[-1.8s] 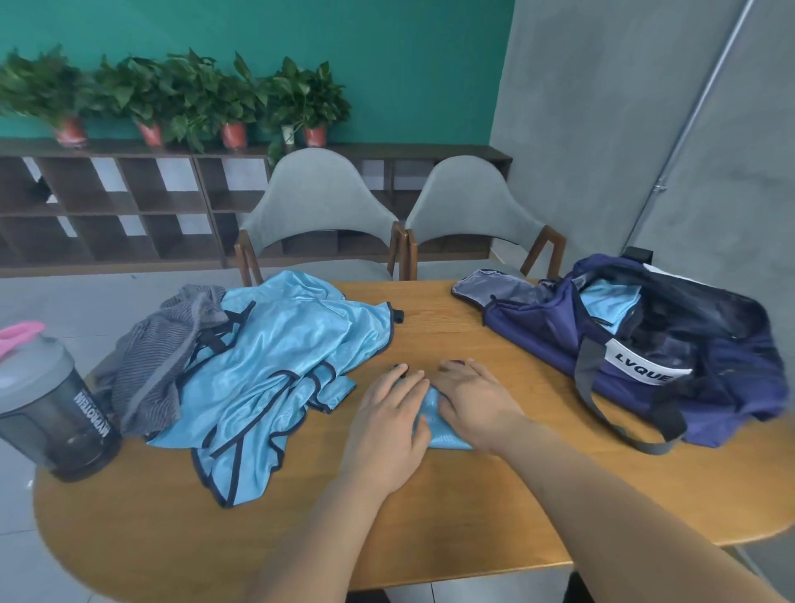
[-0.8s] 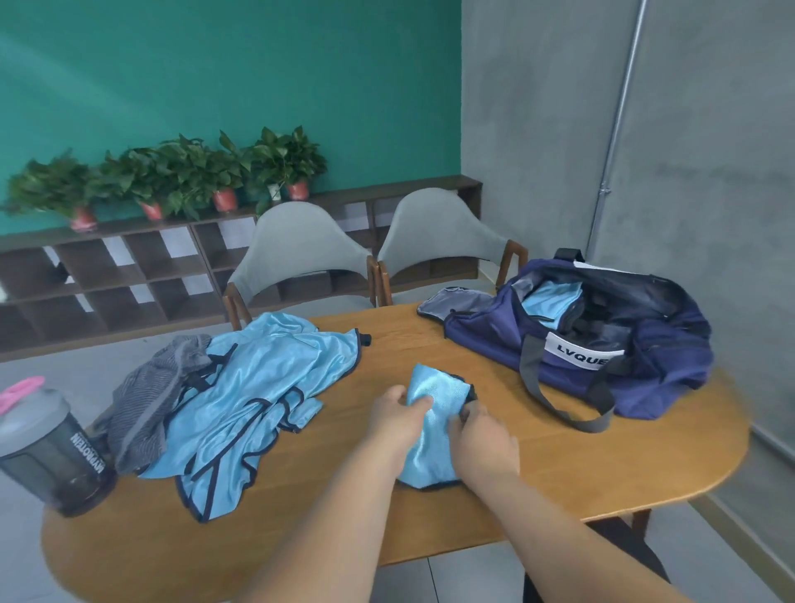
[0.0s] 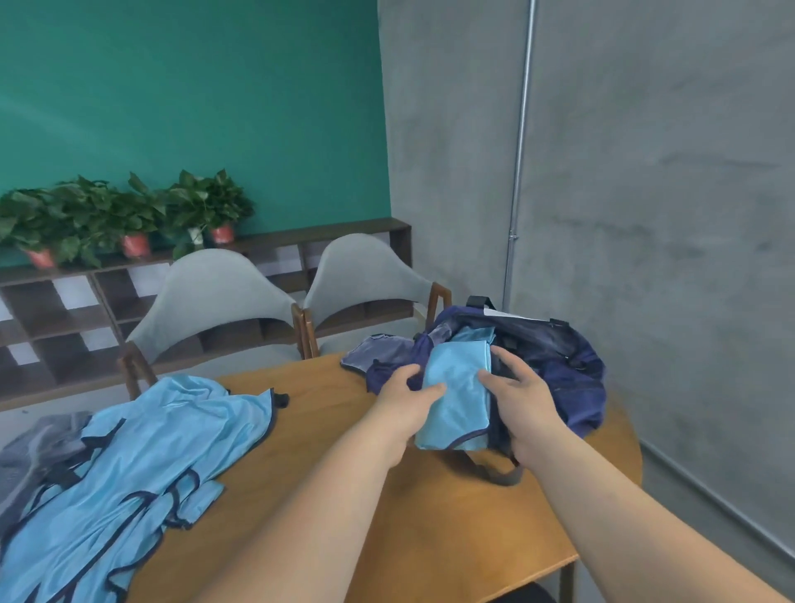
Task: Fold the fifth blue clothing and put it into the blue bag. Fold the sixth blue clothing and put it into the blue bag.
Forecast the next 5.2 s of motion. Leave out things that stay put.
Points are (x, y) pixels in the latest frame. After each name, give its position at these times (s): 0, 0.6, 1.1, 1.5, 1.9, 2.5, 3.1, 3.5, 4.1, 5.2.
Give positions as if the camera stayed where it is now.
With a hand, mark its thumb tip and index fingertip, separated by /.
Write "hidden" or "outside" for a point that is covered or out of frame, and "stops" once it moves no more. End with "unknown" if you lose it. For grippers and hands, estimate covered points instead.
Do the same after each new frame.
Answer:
folded light blue vest: (456, 394) (475, 348) (463, 348) (467, 351) (471, 347) (476, 335) stops
light blue vest with dark trim: (106, 547) (106, 547) (106, 547) (106, 547) (106, 547) (106, 547) (106, 547) (106, 547) (117, 542) (236, 467)
left hand: (442, 377)/(423, 361) (450, 333)/(449, 321) (431, 353)/(450, 334) (435, 353)/(441, 350) (444, 363)/(447, 361) (419, 369)/(429, 341) (306, 463)/(309, 423) (223, 515)/(220, 482) (152, 532)/(145, 514) (143, 535)/(138, 516)
right hand: (480, 374)/(486, 349) (491, 334)/(491, 335) (481, 337)/(484, 321) (457, 348)/(459, 337) (453, 353)/(461, 330) (444, 343)/(451, 326) (321, 416)/(327, 387) (249, 480)/(252, 448) (166, 508)/(157, 471) (333, 420)/(326, 413)

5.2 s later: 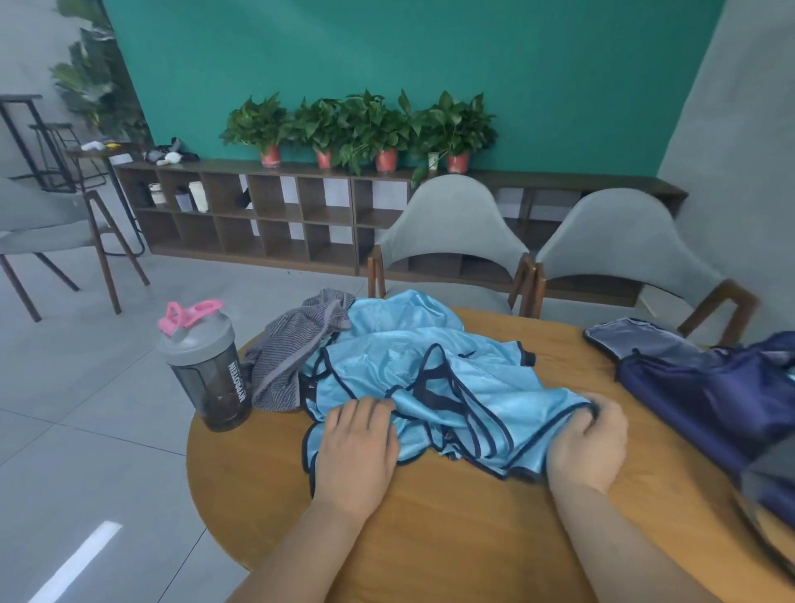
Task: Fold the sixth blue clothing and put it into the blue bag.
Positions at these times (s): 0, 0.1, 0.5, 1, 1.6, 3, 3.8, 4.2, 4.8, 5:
light blue vest with dark trim: (484, 413) (488, 419) (502, 423) (544, 440) (567, 449) (531, 491) (565, 407) (550, 417) (533, 424) (529, 446)
left hand: (389, 427)/(389, 408) (394, 428)/(393, 404) (477, 460)/(473, 427) (427, 446)/(446, 419) (489, 419)/(459, 387) (519, 414)/(504, 413) (519, 421)/(505, 404) (518, 483)/(516, 436) (489, 317)/(481, 330) (485, 382)/(474, 370)
right hand: (593, 413)/(581, 398) (602, 415)/(584, 395) (567, 414)/(559, 414) (676, 424)/(671, 399) (596, 426)/(604, 441) (607, 470)/(600, 410) (714, 351)/(703, 327) (578, 510)/(560, 448) (615, 393)/(619, 383) (600, 452)/(599, 430)

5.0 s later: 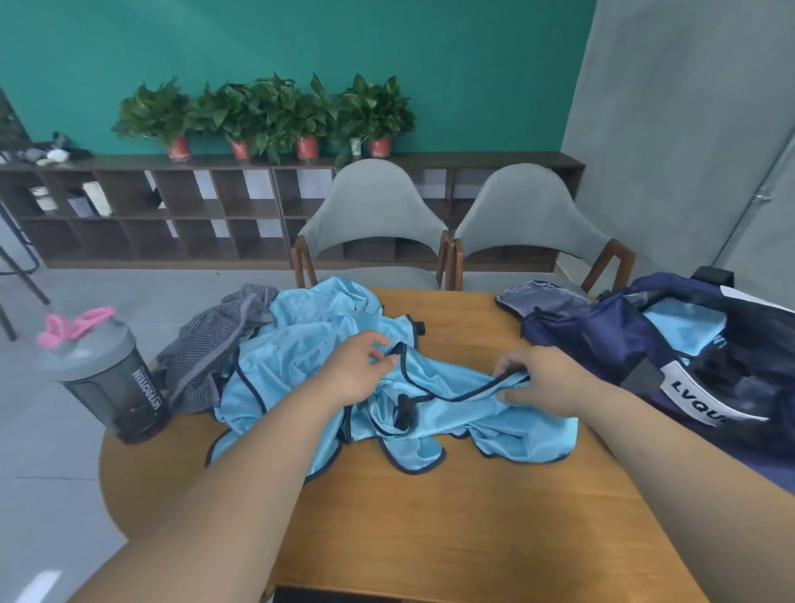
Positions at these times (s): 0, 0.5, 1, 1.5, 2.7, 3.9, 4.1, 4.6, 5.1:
light blue vest with dark trim: (460, 408) (481, 391) (494, 338) (515, 357) (483, 323) (456, 363) (440, 345) (427, 367) (472, 309)
left hand: (397, 353)/(389, 343) (387, 389)/(398, 354) (347, 265)/(366, 271) (440, 370)/(436, 332) (410, 181)/(410, 222) (348, 242)/(357, 247) (301, 194)/(314, 197) (301, 210)/(310, 214) (419, 145)/(425, 146)
right hand: (500, 399)/(498, 380) (528, 315)/(523, 312) (586, 247)/(574, 252) (563, 257)/(551, 273) (574, 148)/(552, 173) (511, 220)/(512, 250) (581, 217)/(594, 219) (445, 365)/(443, 363) (434, 199)/(441, 181)

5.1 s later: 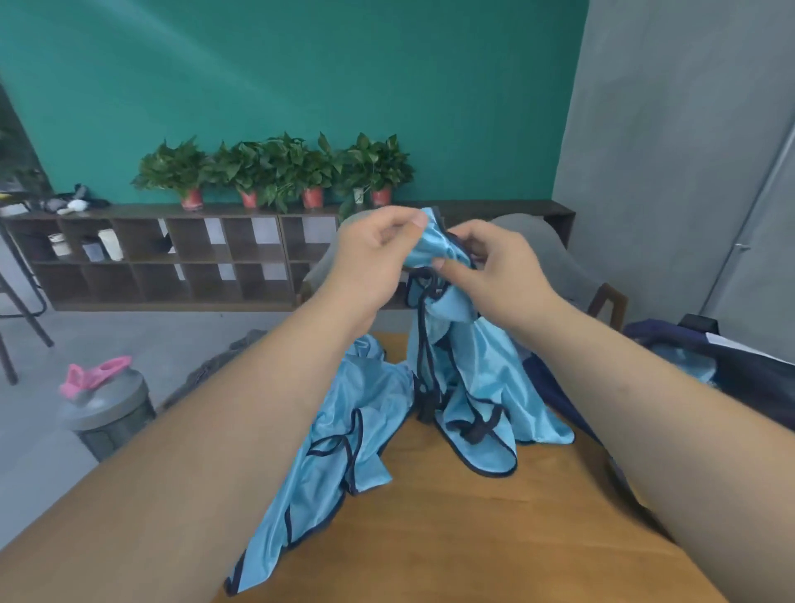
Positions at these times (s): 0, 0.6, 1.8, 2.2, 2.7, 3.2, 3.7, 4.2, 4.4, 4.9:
light blue vest with dark trim: (470, 361) (456, 414) (455, 414) (462, 413) (461, 414) (466, 415) (469, 415) (459, 411) (458, 413) (455, 364)
left hand: (419, 216)/(424, 215) (435, 365)/(397, 332) (389, 450)/(395, 426) (408, 488)/(431, 438) (401, 452)/(403, 444) (411, 464)/(413, 430) (418, 431)/(413, 433) (370, 411)/(366, 408) (366, 409)/(363, 407) (344, 334)/(357, 330)
right hand: (433, 261)/(439, 245) (476, 288)/(476, 278) (413, 494)/(417, 458) (446, 466)/(449, 474) (446, 476)/(437, 450) (447, 472)/(445, 450) (442, 463)/(450, 447) (548, 501)/(532, 458) (568, 498)/(541, 458) (562, 363)/(568, 353)

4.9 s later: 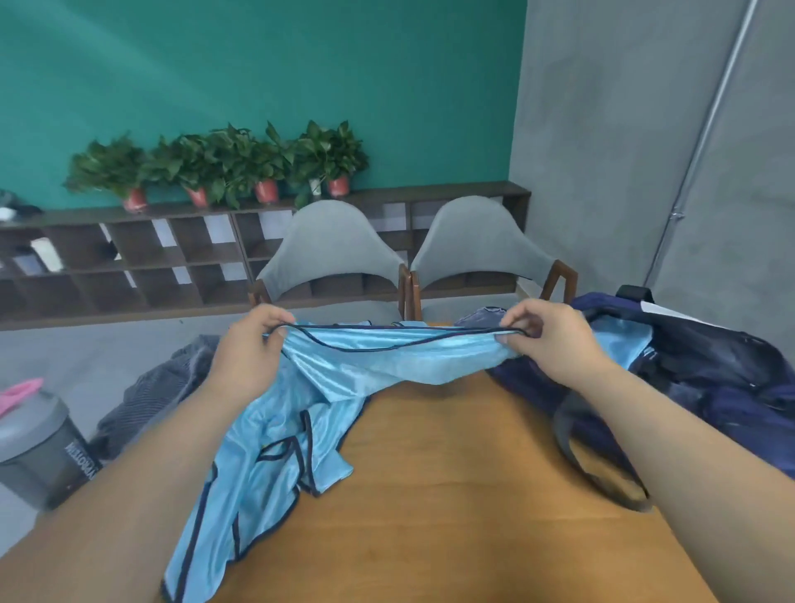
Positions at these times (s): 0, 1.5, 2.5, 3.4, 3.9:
light blue vest with dark trim: (397, 352) (387, 292) (395, 269) (384, 242) (389, 153)
left hand: (281, 331)/(294, 326) (221, 180)/(227, 169) (172, 132)/(183, 125) (128, 46)/(150, 80) outside
right hand: (503, 342)/(506, 331) (509, 148)/(503, 140) (554, 64)/(541, 54) outside outside

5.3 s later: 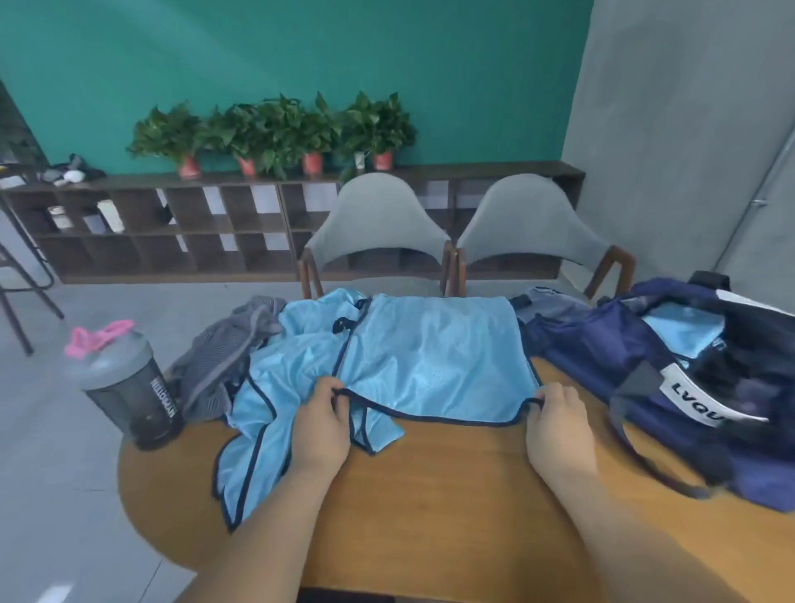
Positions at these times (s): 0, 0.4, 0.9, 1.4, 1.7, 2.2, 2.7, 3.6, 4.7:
light blue vest with dark trim: (437, 357) (434, 354) (442, 359) (439, 351) (442, 351) (457, 368) (459, 426) (465, 429) (461, 462)
left hand: (339, 397)/(343, 391) (328, 392)/(328, 380) (362, 408)/(363, 401) (324, 399)/(327, 389) (326, 392)/(329, 379) (327, 384)/(327, 377) (356, 387)/(356, 396) (369, 373)/(374, 352) (352, 399)/(355, 382)
right hand: (538, 406)/(538, 398) (542, 406)/(536, 391) (532, 414)/(530, 400) (569, 398)/(566, 385) (582, 388)/(574, 376) (623, 392)/(613, 383) (572, 396)/(564, 385) (565, 395)/(555, 375) (562, 404)/(552, 394)

